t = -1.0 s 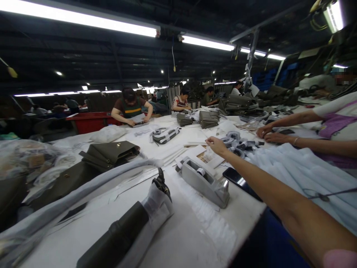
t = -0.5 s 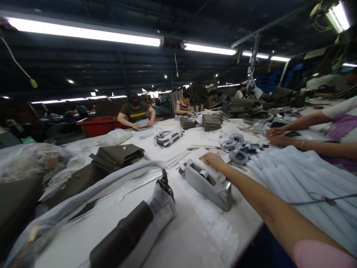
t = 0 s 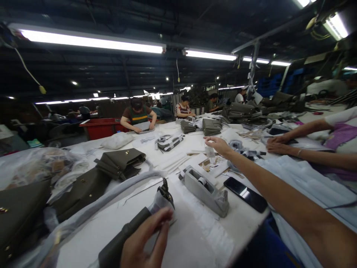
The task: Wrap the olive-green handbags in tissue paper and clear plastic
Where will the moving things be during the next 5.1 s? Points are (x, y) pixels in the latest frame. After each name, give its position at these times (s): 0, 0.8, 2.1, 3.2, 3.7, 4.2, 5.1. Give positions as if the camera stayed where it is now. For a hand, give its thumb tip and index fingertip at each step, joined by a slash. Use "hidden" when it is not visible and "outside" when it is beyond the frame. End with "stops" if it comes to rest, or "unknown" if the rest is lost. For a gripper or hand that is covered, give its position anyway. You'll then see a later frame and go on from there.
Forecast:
olive handbag wrapped in tissue: (133, 227) (133, 227) (133, 227) (133, 227) (133, 227) (116, 258) (106, 251)
small white tissue piece: (210, 151) (175, 215) (155, 242) (163, 228) hidden hidden outside
left hand: (171, 215)/(169, 201) (178, 199)/(180, 200) (144, 200)/(149, 190) (154, 201)/(158, 188) unknown
right hand: (206, 143)/(205, 145) (180, 220)/(179, 190) (158, 249)/(160, 216) (184, 239)/(174, 238) (166, 207)/(162, 191) (92, 251)/(91, 262) outside

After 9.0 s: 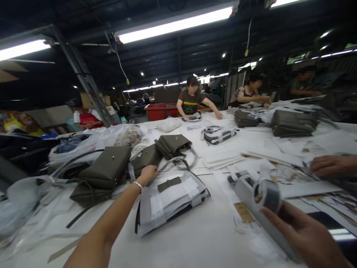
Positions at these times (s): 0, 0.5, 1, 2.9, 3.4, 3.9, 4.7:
olive handbag wrapped in tissue: (172, 197) (170, 200) (167, 263) hidden hidden (197, 210) (197, 217)
coiled strap in white wrap: (268, 196) (212, 216) (178, 224) hidden hidden (184, 184) (186, 187)
cardboard strip: hidden hidden hidden (319, 199) (316, 196) (317, 224) (303, 208)
left hand: (160, 171)/(158, 169) (162, 174)/(161, 173) (160, 200)/(165, 206) unknown
right hand: (264, 210)/(263, 201) (210, 229)/(206, 221) (172, 247)/(173, 229) (330, 205)/(335, 204) (336, 212)/(340, 210) (331, 243)/(332, 242) (320, 223)/(318, 221)

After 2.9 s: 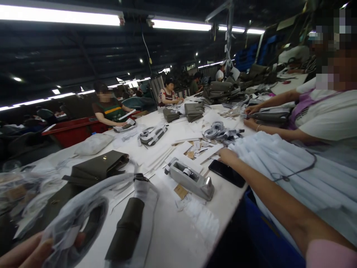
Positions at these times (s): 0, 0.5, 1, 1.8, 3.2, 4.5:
olive handbag wrapped in tissue: hidden hidden (120, 238) (114, 251) outside outside
coiled strap in white wrap: hidden hidden (95, 222) (90, 227) (84, 229) (62, 256)
cardboard strip: (211, 154) (210, 153) (211, 171) (206, 165) (93, 229) (37, 261)
right hand: (215, 155)/(216, 153) (218, 158)/(219, 155) (217, 177)/(218, 176) (213, 169)/(212, 168) (79, 247)/(87, 242) outside/(65, 254)

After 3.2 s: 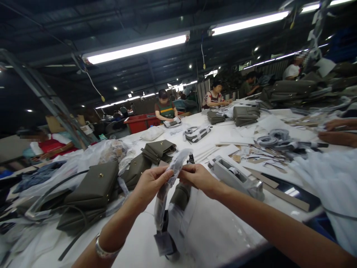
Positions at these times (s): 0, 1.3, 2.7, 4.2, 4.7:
olive handbag wrapped in tissue: (180, 207) (174, 205) (180, 211) (187, 198) (184, 199)
cardboard strip: (180, 171) (164, 171) (174, 178) (170, 177) (170, 177)
left hand: (174, 172)/(178, 171) (174, 174)/(173, 170) (172, 185)/(172, 171) (171, 178)/(168, 173) (171, 177)/(168, 172)
right hand: (177, 175)/(175, 178) (177, 178)/(172, 175) (178, 179)/(173, 179) (267, 191)/(268, 194) (267, 192)/(267, 194)

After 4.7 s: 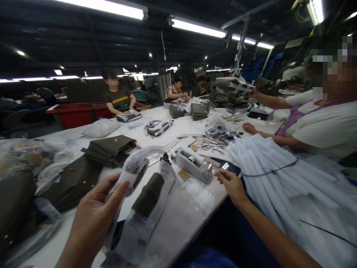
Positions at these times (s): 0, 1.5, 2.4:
olive handbag wrapped in tissue: (145, 203) (140, 221) (139, 220)
coiled strap in white wrap: (136, 173) (145, 178) (145, 173)
cardboard strip: (127, 181) (140, 183) (138, 184)
left hand: (127, 182)/(124, 175) (140, 190)/(140, 178) (136, 191)/(133, 178)
right hand: (215, 173)/(215, 173) (144, 183)/(150, 172) (138, 183)/(135, 174)

